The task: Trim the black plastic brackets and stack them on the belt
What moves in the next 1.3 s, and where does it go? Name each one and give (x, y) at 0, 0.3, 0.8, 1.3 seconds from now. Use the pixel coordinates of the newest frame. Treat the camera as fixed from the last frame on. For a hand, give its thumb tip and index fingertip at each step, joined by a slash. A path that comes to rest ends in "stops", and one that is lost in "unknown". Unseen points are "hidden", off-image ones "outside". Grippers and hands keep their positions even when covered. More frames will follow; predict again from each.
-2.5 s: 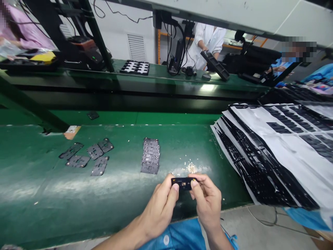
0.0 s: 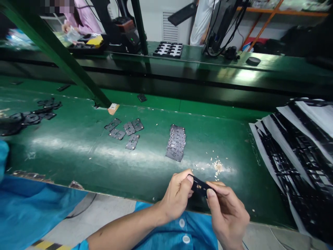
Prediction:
black plastic bracket: (200, 187) (198, 186) (193, 184) (190, 184)
left hand: (194, 173)/(187, 188) (190, 173)/(184, 187) (185, 174)/(180, 189) (182, 176)/(180, 191)
right hand: (208, 192)/(206, 187) (205, 189)/(202, 182) (201, 183)/(197, 181) (198, 178)/(195, 182)

